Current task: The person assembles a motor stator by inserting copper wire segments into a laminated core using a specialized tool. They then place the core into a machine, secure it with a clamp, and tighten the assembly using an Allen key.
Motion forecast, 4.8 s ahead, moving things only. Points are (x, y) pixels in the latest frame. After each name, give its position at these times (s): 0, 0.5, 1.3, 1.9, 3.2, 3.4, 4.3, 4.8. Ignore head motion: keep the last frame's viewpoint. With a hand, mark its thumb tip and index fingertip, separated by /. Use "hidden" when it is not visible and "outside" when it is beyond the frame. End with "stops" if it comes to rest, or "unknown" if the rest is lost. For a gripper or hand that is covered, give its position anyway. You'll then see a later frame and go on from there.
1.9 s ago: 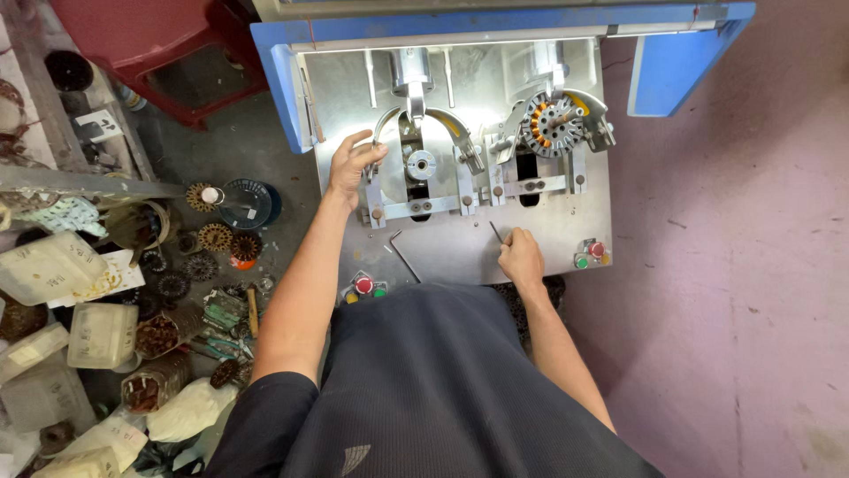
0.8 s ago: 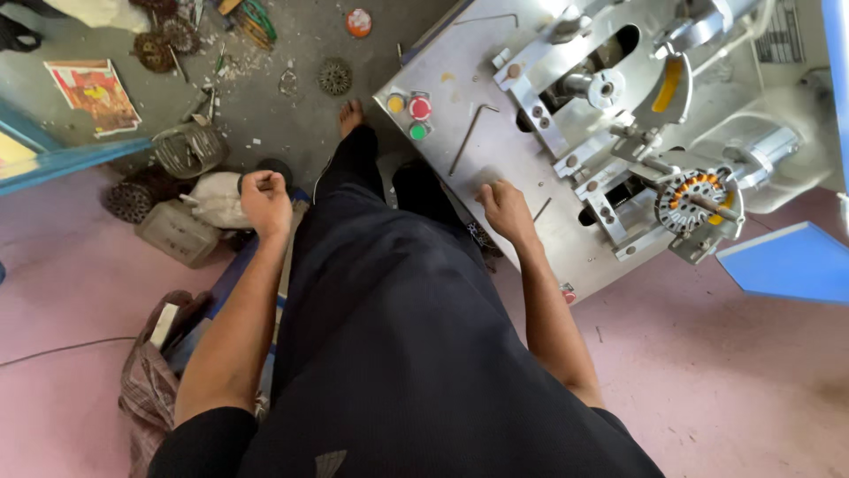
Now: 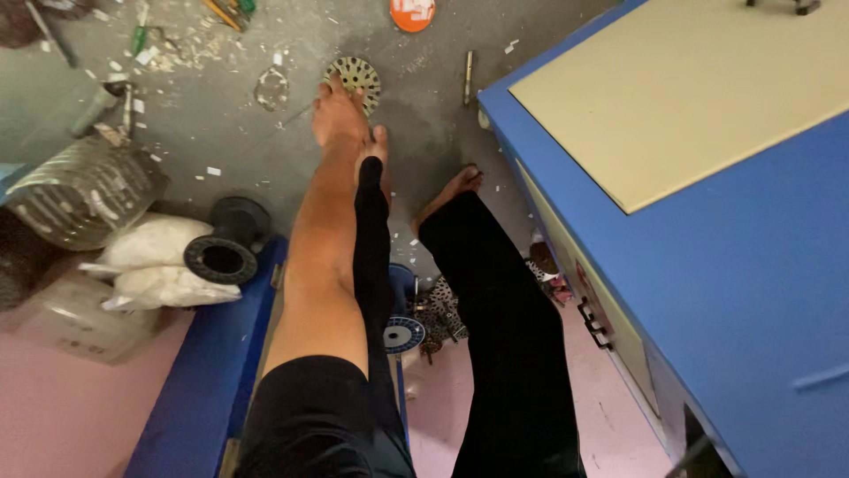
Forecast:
bare laminated stator core with shaft: (352, 84) (340, 203) (652, 420) (648, 398) (653, 384) (662, 416) outside outside
small thin Allen key: (598, 315) (598, 315) (598, 315) hidden (621, 404) (614, 388) hidden hidden
large dark Allen key: (472, 195) (472, 195) (548, 276) (581, 322) (669, 419) stops
left hand: (357, 92)/(333, 77) (312, 226)/(313, 225) (691, 458)/(671, 455) (682, 437)/(665, 434) (666, 447)/(680, 436) (714, 455)/(715, 439) outside outside
right hand: (579, 410)/(598, 414) (550, 395)/(565, 396) (615, 378)/(618, 383) (635, 399)/(641, 404) (655, 439)/(662, 435) (647, 432)/(652, 420) outside outside

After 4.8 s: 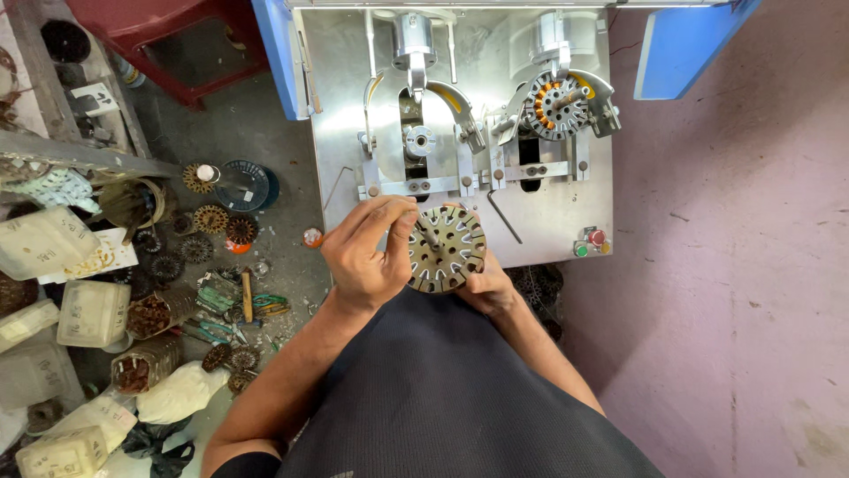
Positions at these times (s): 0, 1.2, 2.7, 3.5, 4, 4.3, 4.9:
bare laminated stator core with shaft: (442, 247) (441, 233) (453, 250) (462, 257) (458, 258) (454, 253) (441, 239)
left hand: (408, 204)/(409, 202) (435, 224)/(428, 201) (405, 262)/(399, 262) (419, 269)/(417, 265) (414, 268)/(408, 268) (410, 267)/(404, 269) (403, 257)/(395, 257)
right hand: (470, 282)/(446, 205) (461, 247)/(438, 219) (458, 262)/(463, 236) (460, 266)/(462, 242) (454, 266)/(459, 243) (451, 260)/(454, 238) (440, 249)/(443, 230)

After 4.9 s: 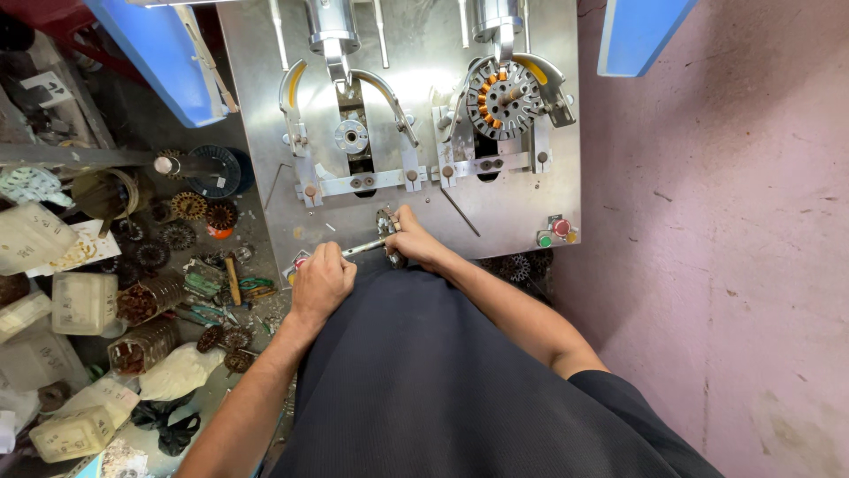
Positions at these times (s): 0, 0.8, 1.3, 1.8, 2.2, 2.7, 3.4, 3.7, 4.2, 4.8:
bare laminated stator core with shaft: (387, 236) (388, 231) (391, 235) (395, 235) (395, 232) (394, 237) (417, 229) (415, 229) (418, 230) (382, 218)
small thin Allen key: hidden hidden (394, 224) (388, 224) (388, 225) (394, 219) (410, 219) (415, 217) (433, 208) (408, 205)
left hand: (345, 260)/(336, 260) (343, 256)/(334, 257) (346, 255)/(340, 254) (350, 253)/(347, 257) (357, 256)/(349, 259) (320, 277)/(313, 281) (408, 241)/(397, 236) (408, 242)/(398, 241) (398, 249)/(395, 244) (378, 243)/(381, 229)
right hand: (390, 245)/(394, 224) (387, 246)/(396, 224) (382, 238)/(394, 222) (386, 237)/(395, 223) (387, 241)/(397, 223) (398, 240)/(406, 221) (413, 229)/(414, 214) (420, 225)/(426, 211) (436, 212)/(440, 195) (565, 217)/(566, 221)

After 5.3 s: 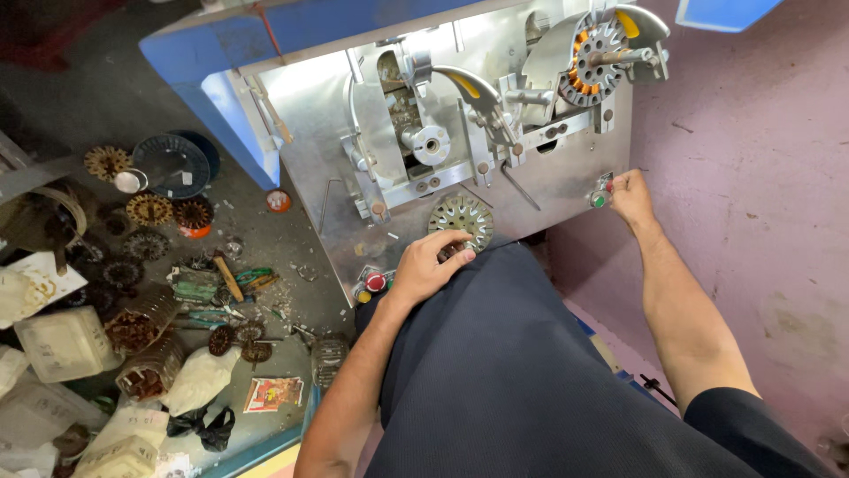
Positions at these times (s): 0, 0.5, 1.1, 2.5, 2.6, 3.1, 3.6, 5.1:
bare laminated stator core with shaft: (460, 222) (455, 225) (467, 227) (513, 260) (521, 273) (401, 407) outside outside
left hand: (473, 254)/(467, 236) (471, 251)/(468, 236) (489, 258)/(483, 235) (523, 265)/(510, 254) (527, 281)/(514, 271) (394, 462)/(385, 421) outside outside
right hand: (614, 173)/(615, 179) (613, 177)/(615, 182) (618, 169)/(620, 174) (550, 203)/(553, 191) (523, 232)/(513, 204) (407, 371)/(386, 342) outside unknown

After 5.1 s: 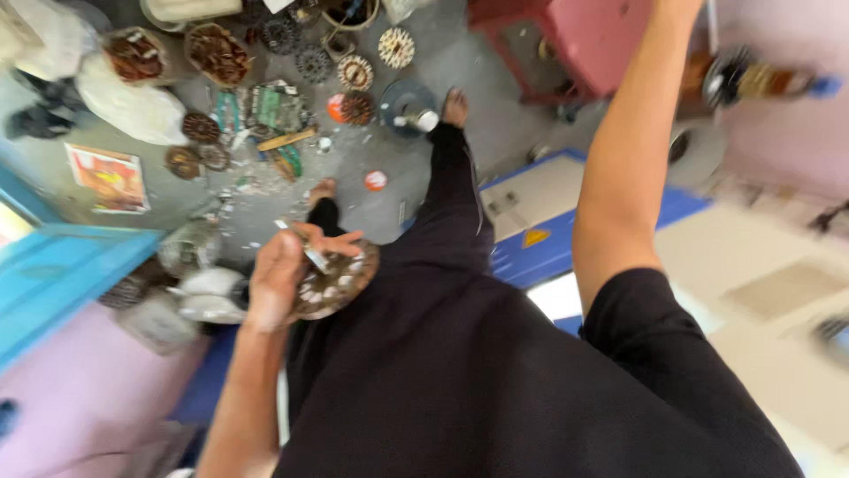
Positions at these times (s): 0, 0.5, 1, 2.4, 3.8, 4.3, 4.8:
bare laminated stator core with shaft: (332, 278) (416, 316) (594, 440) (618, 346) (628, 345) (622, 333) (604, 329)
green-handled screwdriver: hidden (612, 212) (676, 448) (618, 448) hidden hidden hidden
left hand: (288, 232)/(325, 243) (407, 257)/(417, 279) (621, 387)/(602, 405) (623, 395)/(611, 371) (621, 387)/(623, 375) (612, 373)/(613, 365) (624, 368)/(602, 345)

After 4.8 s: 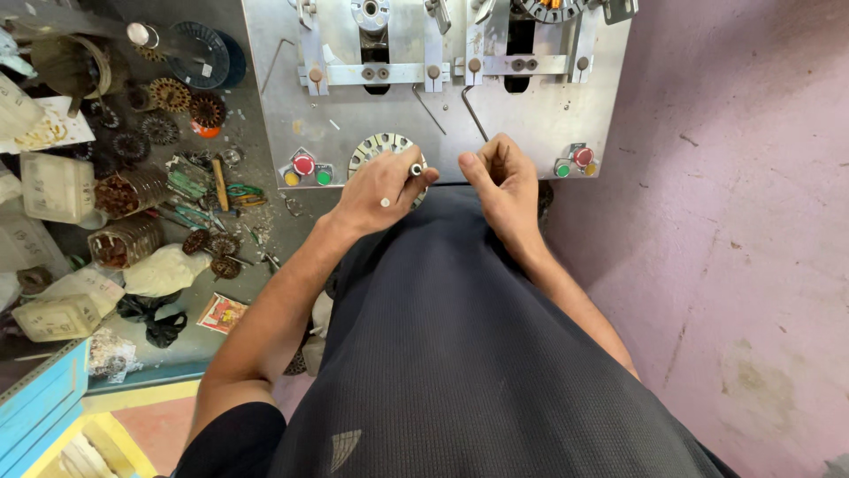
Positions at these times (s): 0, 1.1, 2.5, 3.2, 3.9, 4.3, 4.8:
bare laminated stator core with shaft: (385, 162) (390, 150) (378, 117) (367, 122) (366, 126) (384, 112) (384, 112)
green-handled screwdriver: hidden (528, 130) (568, 108) stops
left hand: (437, 173)/(412, 172) (373, 129)/(373, 148) (392, 116)/(388, 124) (374, 135)/(364, 124) (371, 155)/(351, 143) (409, 147)/(384, 139) (524, 78)/(524, 16)
right hand: (466, 153)/(485, 170) (529, 141)/(527, 126) (585, 146)/(596, 138) (571, 124)/(581, 114) (521, 37)/(533, 11) (524, 55)/(561, 36) (522, 28)/(592, 6)

